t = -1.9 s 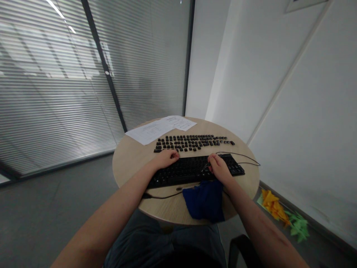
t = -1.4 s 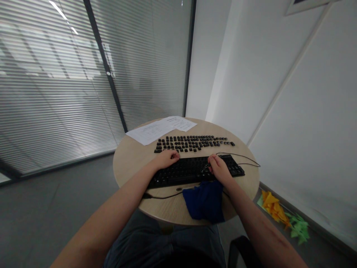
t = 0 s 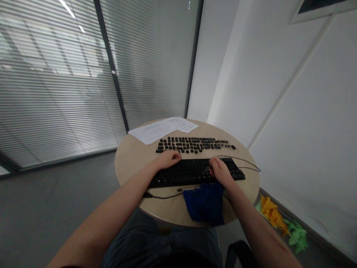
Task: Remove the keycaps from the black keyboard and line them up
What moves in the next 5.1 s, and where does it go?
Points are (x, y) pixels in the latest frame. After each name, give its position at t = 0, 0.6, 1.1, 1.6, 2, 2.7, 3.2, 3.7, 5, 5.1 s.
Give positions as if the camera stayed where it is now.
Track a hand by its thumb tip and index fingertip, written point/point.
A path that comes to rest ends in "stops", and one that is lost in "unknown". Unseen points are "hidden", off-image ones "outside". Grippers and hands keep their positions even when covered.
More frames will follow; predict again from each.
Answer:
wire keycap puller: (210, 167) (211, 169) (212, 166) (207, 169) (205, 169) (203, 169) (202, 170) (212, 149) (212, 149) (214, 147)
black keycap: (204, 175) (206, 174) (203, 168) (197, 168) (195, 168) (194, 166) (194, 168) (205, 150) (204, 150) (202, 151)
left hand: (179, 160)/(180, 161) (179, 160)/(180, 160) (179, 159)/(180, 159) (195, 172)/(196, 169) (194, 172)/(194, 169) (193, 167)/(192, 166) (194, 171)/(194, 169) (189, 170)/(189, 163) stops
right hand: (210, 159)/(210, 167) (209, 162)/(209, 169) (213, 158)/(213, 164) (206, 164)/(207, 169) (203, 166)/(203, 171) (202, 168)/(198, 167) (197, 171)/(196, 168) (208, 151)/(208, 150) (207, 150)/(206, 148) (209, 145)/(209, 145)

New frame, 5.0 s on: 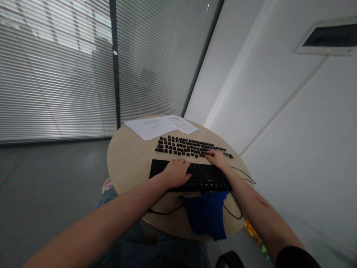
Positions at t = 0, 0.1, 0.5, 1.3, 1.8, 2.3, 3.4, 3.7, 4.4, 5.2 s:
wire keycap puller: (212, 156) (215, 154) (225, 168) (220, 172) (220, 173) (220, 174) (227, 174) (227, 175) (219, 176) (219, 176)
black keycap: hidden hidden hidden (215, 181) (215, 181) (215, 180) (220, 177) (220, 178) (212, 175) (212, 173)
right hand: (207, 155)/(206, 153) (211, 151)/(209, 151) (226, 155)/(222, 166) (216, 159)/(219, 170) (215, 162)/(218, 173) (216, 171)/(215, 175) (228, 169)/(224, 176) (228, 167)/(226, 174) (213, 180)/(215, 179) (214, 181)/(216, 177)

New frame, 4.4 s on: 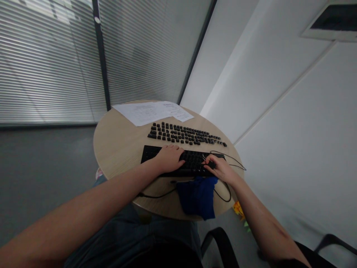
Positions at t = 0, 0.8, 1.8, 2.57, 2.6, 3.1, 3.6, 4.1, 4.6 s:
wire keycap puller: (211, 163) (211, 163) (218, 159) (213, 146) (212, 145) (208, 144) (208, 144) (219, 142) (222, 167)
black keycap: (204, 162) (204, 160) (211, 157) (208, 145) (207, 145) (203, 144) stops
right hand: (205, 166)/(207, 165) (206, 168)/(208, 164) (209, 162)/(215, 159) (209, 148)/(211, 145) (208, 147)/(210, 145) (205, 147)/(205, 144) (206, 146)/(205, 144) (213, 142)/(215, 142) (223, 171)/(208, 167)

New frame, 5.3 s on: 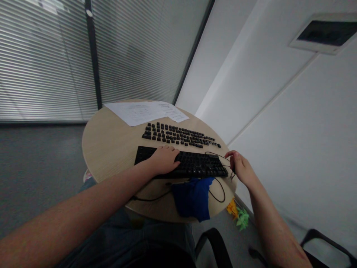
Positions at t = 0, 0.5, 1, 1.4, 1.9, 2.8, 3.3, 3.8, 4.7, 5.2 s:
wire keycap puller: (233, 165) (230, 165) (228, 162) (222, 162) (218, 162) (218, 165) (227, 165) (219, 160) (195, 160) (193, 158)
black keycap: hidden hidden hidden (212, 168) (212, 168) (212, 169) (215, 168) (209, 161) (184, 157) (183, 154)
right hand: (233, 153)/(224, 158) (229, 153)/(224, 165) (228, 150)/(226, 163) (220, 150)/(219, 161) (216, 152)/(217, 161) (215, 159)/(214, 167) (225, 157)/(223, 165) (214, 152)/(212, 161) (195, 153)/(189, 161) (195, 154)/(189, 161)

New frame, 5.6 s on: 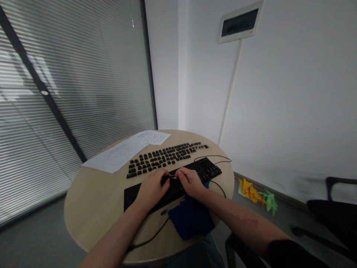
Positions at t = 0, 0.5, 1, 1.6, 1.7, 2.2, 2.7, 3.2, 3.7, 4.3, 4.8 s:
wire keycap puller: (178, 176) (187, 171) (182, 180) (181, 183) (181, 183) (198, 158) (199, 153) (197, 153) (202, 146) (217, 159) (215, 162)
black keycap: (168, 176) (167, 175) (169, 175) (169, 176) (169, 176) (189, 156) (194, 155) (191, 156) stops
right hand: (178, 173)/(176, 180) (187, 167)/(182, 173) (181, 179)/(169, 176) (181, 182)/(168, 178) (181, 182)/(169, 178) (192, 157)/(189, 154) (196, 157)/(194, 156) (196, 156)/(192, 155) (199, 144)/(196, 143) (210, 153)/(214, 161) (206, 153)/(213, 161)

